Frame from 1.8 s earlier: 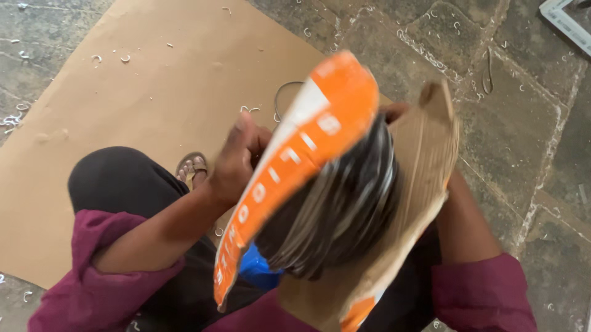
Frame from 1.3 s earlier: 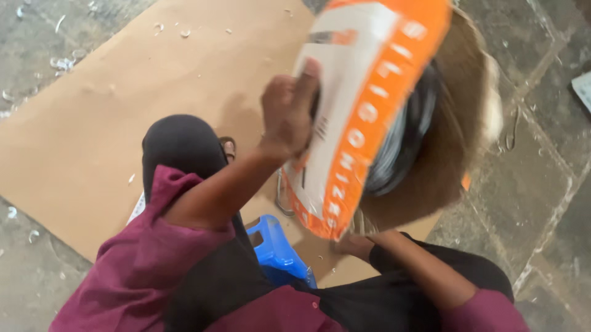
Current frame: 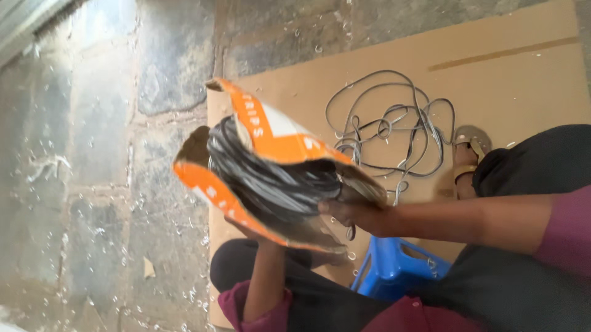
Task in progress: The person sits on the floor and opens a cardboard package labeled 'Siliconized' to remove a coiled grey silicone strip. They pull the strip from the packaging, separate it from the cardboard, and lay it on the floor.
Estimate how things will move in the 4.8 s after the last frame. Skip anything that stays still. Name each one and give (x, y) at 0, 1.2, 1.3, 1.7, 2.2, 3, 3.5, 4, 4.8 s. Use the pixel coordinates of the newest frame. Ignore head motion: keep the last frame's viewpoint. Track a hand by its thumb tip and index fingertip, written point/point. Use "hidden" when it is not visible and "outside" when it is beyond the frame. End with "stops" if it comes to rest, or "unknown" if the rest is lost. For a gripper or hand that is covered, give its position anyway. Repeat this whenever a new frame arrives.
orange and white cardboard spool: (274, 171) (271, 158) (271, 164) (292, 182) (287, 156) (381, 216) (351, 217) (338, 186) (300, 182)
long grey silicone strip: (383, 134) (427, 158) (423, 160) (421, 151) (406, 171) (401, 157) (364, 127) (420, 155) (347, 227)
left hand: (268, 194)/(278, 184) (269, 239)/(265, 213) (269, 233)/(264, 206) (273, 235)/(261, 203) (311, 222)/(271, 185) (346, 288)/(340, 206) (343, 296)/(330, 229) (337, 271)/(303, 226) (316, 239)/(275, 194)
right hand: (321, 206)/(331, 209) (345, 152)/(338, 136) (341, 156)/(334, 143) (359, 172)/(353, 166) (331, 245)/(324, 241) (386, 143)/(406, 129) (363, 116)/(393, 127) (359, 221)/(376, 229) (359, 231)/(358, 215)

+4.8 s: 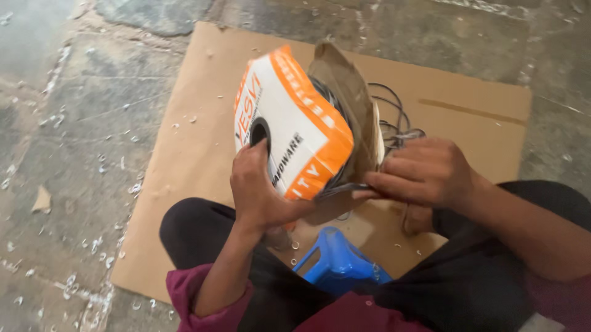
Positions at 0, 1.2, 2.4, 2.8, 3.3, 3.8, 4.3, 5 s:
orange and white cardboard spool: (307, 131) (307, 164) (334, 152) (364, 187) (325, 174) (300, 144) (264, 118) (347, 171)
long grey silicone strip: (356, 187) (401, 165) (403, 142) (384, 99) (365, 105) (394, 142) (388, 151) (385, 136)
left hand: (310, 196)/(274, 139) (266, 232)/(275, 169) (330, 210)/(302, 147) (323, 252)/(321, 175) (274, 244)/(293, 181) (239, 197)/(268, 157) (247, 164)/(238, 127) (317, 221)/(304, 158)
right hand: (366, 194)/(372, 177) (365, 126)/(368, 122) (395, 151)/(403, 138) (399, 107)/(411, 99) (371, 101)/(375, 108) (324, 158)/(321, 147) (310, 226)/(314, 226) (388, 153)/(405, 133)

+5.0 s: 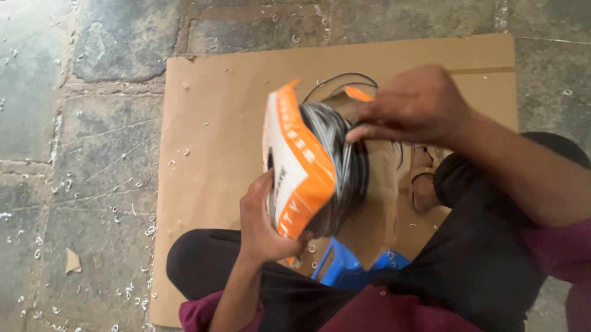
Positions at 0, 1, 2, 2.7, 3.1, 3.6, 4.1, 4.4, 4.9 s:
orange and white cardboard spool: (325, 171) (265, 157) (116, 169) (334, 184) (361, 197) (288, 185) (233, 137) (245, 134) (292, 171)
long grey silicone strip: (349, 129) (376, 123) (338, 156) (366, 113) (368, 88) (393, 121) (366, 138) (357, 142) (348, 169)
left hand: (309, 228)/(280, 169) (215, 243)/(239, 184) (140, 217)/(120, 174) (311, 238)/(290, 180) (315, 269)/(298, 191) (248, 255)/(265, 193) (239, 209)/(204, 164) (270, 193)/(219, 157) (307, 220)/(259, 168)
right hand: (357, 146)/(368, 121) (318, 130)/(320, 128) (318, 233)/(326, 225) (377, 90)/(388, 71) (357, 58)/(377, 52) (326, 123)/(333, 126) (310, 201)/(308, 196) (320, 231)/(327, 236) (356, 172)/(374, 143)

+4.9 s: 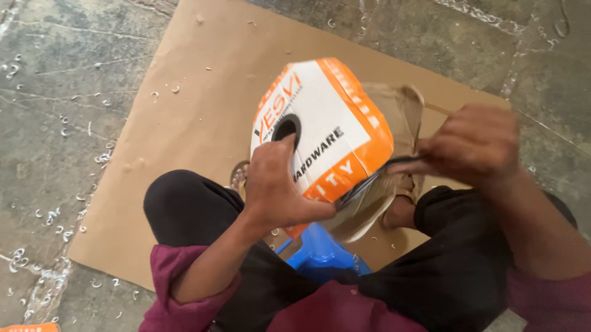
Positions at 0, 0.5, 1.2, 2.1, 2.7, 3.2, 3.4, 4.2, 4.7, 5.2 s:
orange and white cardboard spool: (331, 148) (370, 207) (249, 78) (321, 138) (353, 177) (264, 98) (258, 93) (345, 172) (348, 172) (301, 140)
long grey silicone strip: (392, 164) (473, 110) (368, 139) (387, 119) (377, 111) (372, 136) (371, 134) (387, 122) (376, 99) (380, 146)
left hand: (328, 201)/(297, 133) (309, 254)/(322, 177) (226, 137)/(220, 90) (306, 185)/(280, 132) (293, 225)/(311, 159) (218, 143)/(244, 113) (241, 130)/(234, 106) (313, 204)/(315, 164) (297, 228)/(309, 163) (242, 198)/(258, 133)
right hand: (400, 170)/(429, 149) (506, 17)/(511, 39) (295, 207)/(308, 204) (395, 123)/(412, 109) (386, 97)/(393, 95) (301, 191)/(302, 194) (305, 207)/(320, 211) (397, 114)/(416, 102) (381, 80)/(390, 81) (341, 122)/(339, 114)

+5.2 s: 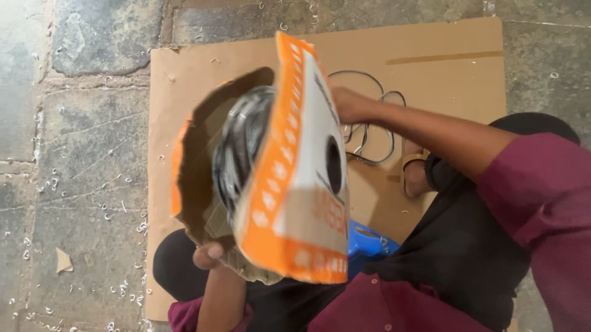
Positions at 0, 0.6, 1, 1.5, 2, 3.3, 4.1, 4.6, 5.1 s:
orange and white cardboard spool: (263, 164) (234, 141) (258, 147) (315, 178) (332, 204) (222, 157) (314, 195) (319, 194) (238, 169)
long grey silicone strip: (365, 124) (356, 136) (346, 135) (354, 155) (360, 121) (347, 142) (318, 136) (329, 111) (364, 114)
left hand: (226, 239)/(224, 174) (235, 208)/(209, 173) (265, 201)/(235, 164) (314, 226)/(279, 173) (295, 263)/(284, 188) (216, 200)/(205, 172) (303, 231)/(264, 181) (279, 258)/(281, 192) (188, 229)/(184, 152)
right hand: (317, 119)/(312, 111) (315, 224)/(323, 233) (338, 211)/(335, 195) (356, 155)/(376, 129) (339, 117)/(357, 92) (305, 227)/(314, 233) (329, 149)/(340, 122) (323, 99)/(334, 89) (301, 160)/(300, 151)

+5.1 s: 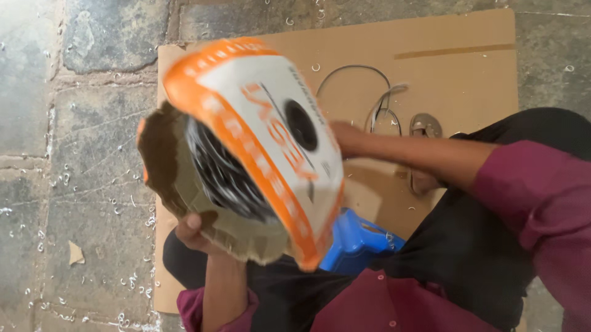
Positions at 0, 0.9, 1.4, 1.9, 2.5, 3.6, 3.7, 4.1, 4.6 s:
orange and white cardboard spool: (245, 157) (280, 145) (303, 170) (334, 192) (264, 167) (314, 175) (318, 180) (342, 196) (328, 188)
long grey silicone strip: (374, 106) (349, 134) (333, 148) (323, 92) (365, 100) (336, 139) (335, 138) (340, 97) (316, 66)
left hand: (195, 214)/(192, 139) (278, 191)/(256, 161) (299, 225)/(255, 170) (285, 271)/(280, 182) (220, 237)/(242, 177) (302, 230)/(268, 171) (302, 236)/(274, 175) (308, 264)/(288, 190) (289, 268)/(292, 194)
right hand: (308, 151)/(308, 142) (342, 225)/(344, 213) (340, 163)/(343, 146) (336, 80)/(339, 74) (313, 149)/(311, 142) (354, 175)/(345, 163) (349, 168)/(339, 156) (349, 82)/(352, 75) (338, 39)/(345, 48)

